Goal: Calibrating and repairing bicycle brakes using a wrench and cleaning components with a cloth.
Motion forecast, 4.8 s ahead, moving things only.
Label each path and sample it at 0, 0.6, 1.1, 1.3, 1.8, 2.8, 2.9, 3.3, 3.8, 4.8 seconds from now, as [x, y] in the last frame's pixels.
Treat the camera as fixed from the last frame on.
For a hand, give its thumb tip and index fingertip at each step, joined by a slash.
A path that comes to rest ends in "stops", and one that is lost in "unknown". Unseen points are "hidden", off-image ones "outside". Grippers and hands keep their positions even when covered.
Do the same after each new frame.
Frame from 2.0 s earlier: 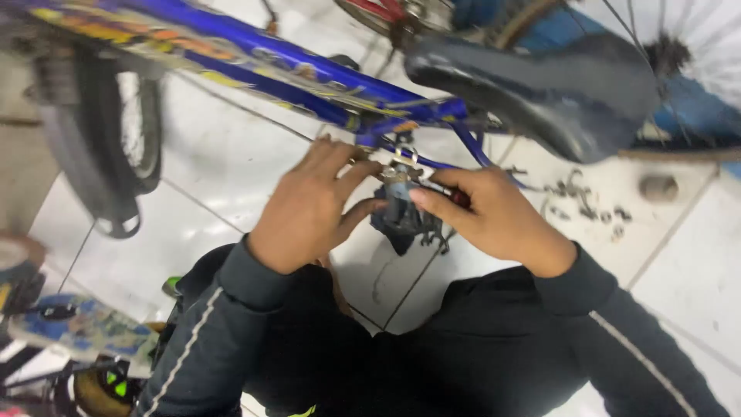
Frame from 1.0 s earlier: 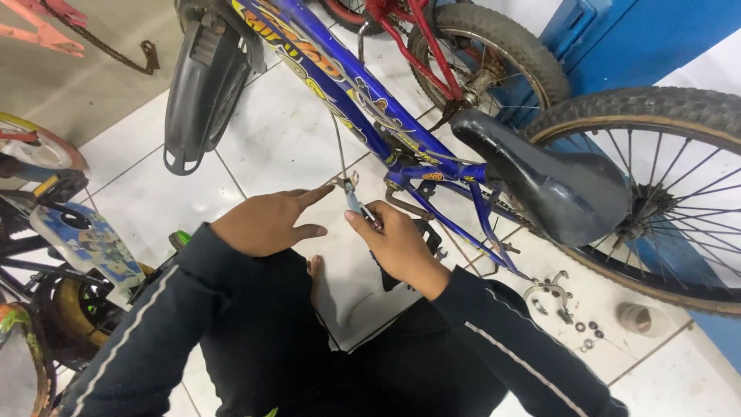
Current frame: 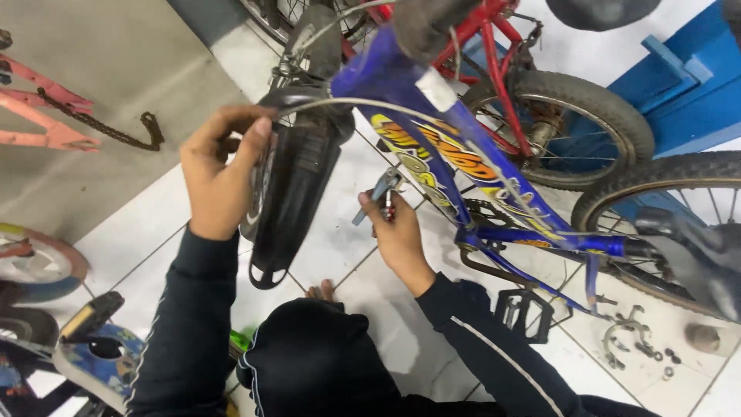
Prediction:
blue-grey brake lever with cable: [380, 190] [348, 198] [352, 191] [351, 188] [362, 165] [362, 174] [364, 180] [391, 210] [346, 186] [350, 167]
small red-handled screwdriver: [389, 210] [355, 224] [355, 220] [355, 218] [363, 193] [365, 205] [365, 206] [397, 229] [353, 213] [339, 212]
blue children's bicycle: [440, 162] [454, 175] [461, 183] [461, 186] [466, 178] [468, 182] [465, 180] [435, 170] [440, 175] [452, 190]
left hand: [272, 122]/[272, 112] [277, 74]/[281, 54] [285, 72]/[282, 58] [286, 75]/[282, 62] [282, 75]/[278, 61] [279, 72]/[284, 68] [277, 72]/[284, 63] [263, 83]/[261, 59] [266, 81]/[272, 76] [258, 105]/[258, 92]
right hand: [362, 196]/[368, 203] [332, 205]/[333, 213] [331, 201]/[333, 204] [330, 196]/[332, 198] [345, 170]/[344, 171] [343, 177]/[343, 179] [345, 183]/[347, 186] [377, 215]/[374, 216] [324, 194]/[324, 217] [334, 172]/[326, 185]

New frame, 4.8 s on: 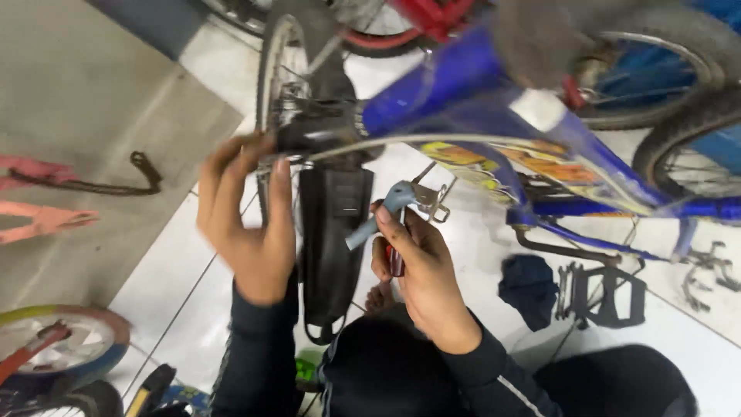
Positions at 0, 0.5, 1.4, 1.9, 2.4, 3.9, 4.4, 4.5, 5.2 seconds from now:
blue-grey brake lever with cable: [397, 199] [455, 242] hidden hidden hidden hidden hidden hidden hidden
small red-handled screwdriver: [396, 257] [479, 290] [514, 287] [597, 318] hidden hidden [592, 299] stops
double open-ended steel wrench: hidden hidden hidden [565, 298] [565, 298] [510, 307] stops
left hand: [277, 162]/[273, 144] [491, 357]/[494, 334] [500, 307]/[503, 286] [497, 307]/[499, 288] [488, 297]/[484, 280] [470, 315]/[468, 303] [485, 325]/[485, 313] [484, 325]/[485, 310] [487, 315]/[488, 304]
right hand: [381, 212]/[371, 225] [479, 265]/[459, 255] [509, 285]/[502, 273] [617, 314]/[621, 298] [594, 298]/[606, 274] [507, 305]/[501, 312] [511, 308]/[509, 330] [508, 309]/[508, 331] [505, 310]/[503, 302]

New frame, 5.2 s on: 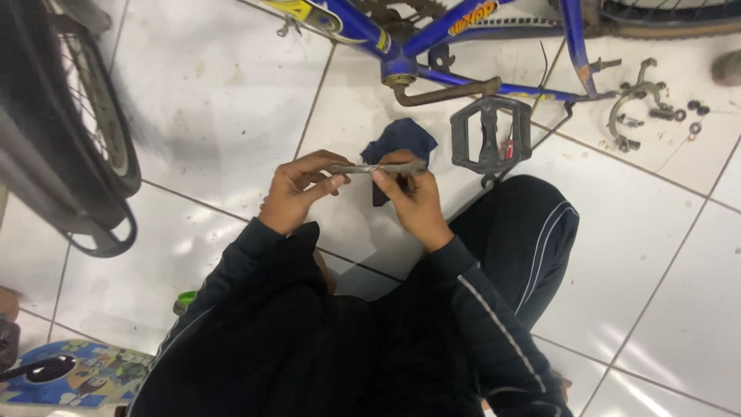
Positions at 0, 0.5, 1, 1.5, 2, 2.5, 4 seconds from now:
double open-ended steel wrench: [373, 169] [280, 199] [265, 225] [178, 180] outside outside hidden
blue children's bicycle: [347, 17] [347, 17] [347, 17] [347, 17] [347, 17] [347, 17] outside
left hand: [346, 178]/[349, 165] [291, 170]/[287, 169] [245, 209]/[271, 209] [193, 195]/[203, 196] outside outside outside
right hand: [376, 171]/[377, 164] [285, 220]/[281, 201] [273, 251]/[267, 237] [268, 205]/[252, 194] outside outside outside

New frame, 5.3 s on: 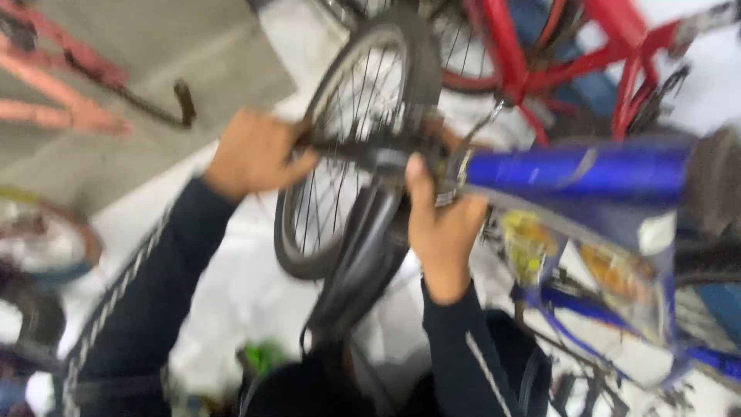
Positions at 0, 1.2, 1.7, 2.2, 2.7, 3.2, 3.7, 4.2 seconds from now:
double open-ended steel wrench: hidden [357, 125] [362, 120] [334, 128] [348, 118] [347, 109] stops
blue children's bicycle: [562, 249] [549, 245] [543, 250] [554, 258] [554, 259] [546, 255] [550, 257] [557, 257]
left hand: [316, 154]/[297, 146] [336, 122]/[326, 124] [343, 119]/[339, 119] [363, 135]/[362, 126] [383, 135]/[379, 128] [376, 126]/[378, 129] stops

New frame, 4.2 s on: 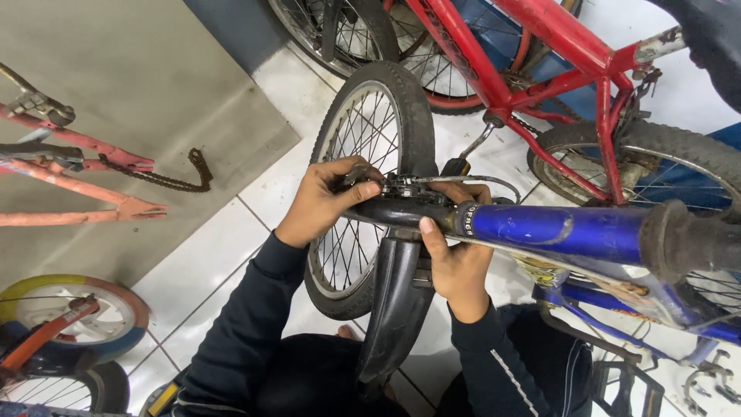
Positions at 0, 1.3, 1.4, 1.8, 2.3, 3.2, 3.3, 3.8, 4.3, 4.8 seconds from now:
double open-ended steel wrench: [357, 176] [352, 216] [351, 216] [342, 209] [348, 216] outside [486, 410] outside outside outside
blue children's bicycle: [567, 266] [569, 277] [568, 277] [563, 275] [562, 266] [526, 237] stops
left hand: [385, 185]/[385, 184] [390, 188]/[377, 188] [389, 189]/[377, 185] [387, 192]/[379, 177] [386, 189]/[377, 184] [521, 398]/[511, 395] [513, 392]/[508, 384] outside/[573, 409] outside outside
right hand: [419, 217]/[432, 185] [420, 215]/[444, 190] [420, 215]/[444, 190] [416, 216]/[439, 187] [409, 227]/[439, 191] [542, 393]/[543, 358] [553, 408]/[552, 373] outside outside outside

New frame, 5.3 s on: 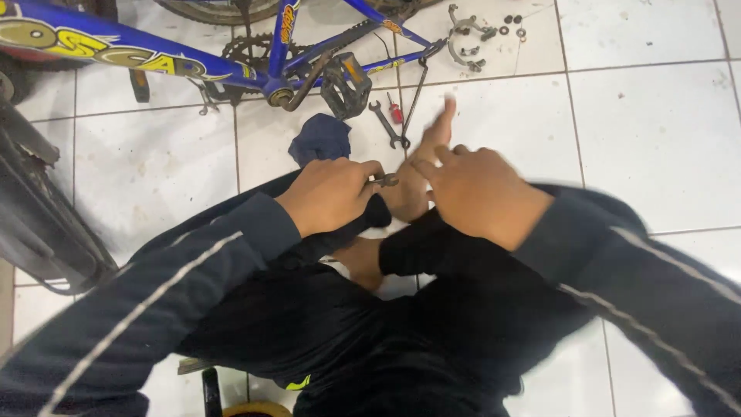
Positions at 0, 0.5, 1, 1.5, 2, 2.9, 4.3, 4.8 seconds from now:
blue-grey brake lever with cable: [207, 100] [207, 100] [207, 100] [207, 100] [234, 117] [300, 160] [329, 134] [329, 143]
double open-ended steel wrench: [380, 181] [360, 151] [348, 151] [307, 150] [300, 149] [329, 147] [368, 176] [346, 152]
left hand: [374, 183]/[376, 169] [362, 153]/[363, 150] [355, 148]/[348, 149] [298, 138]/[300, 151] [226, 112]/[222, 111] [299, 158]/[308, 148] [286, 115]/[293, 119] [316, 127]/[307, 122]
right hand: [436, 193]/[426, 168] [383, 146]/[380, 126] [367, 138]/[361, 123] [307, 158]/[304, 143] [299, 152]/[293, 146] [303, 152]/[308, 141] [340, 132]/[362, 150] [332, 148]/[331, 166]

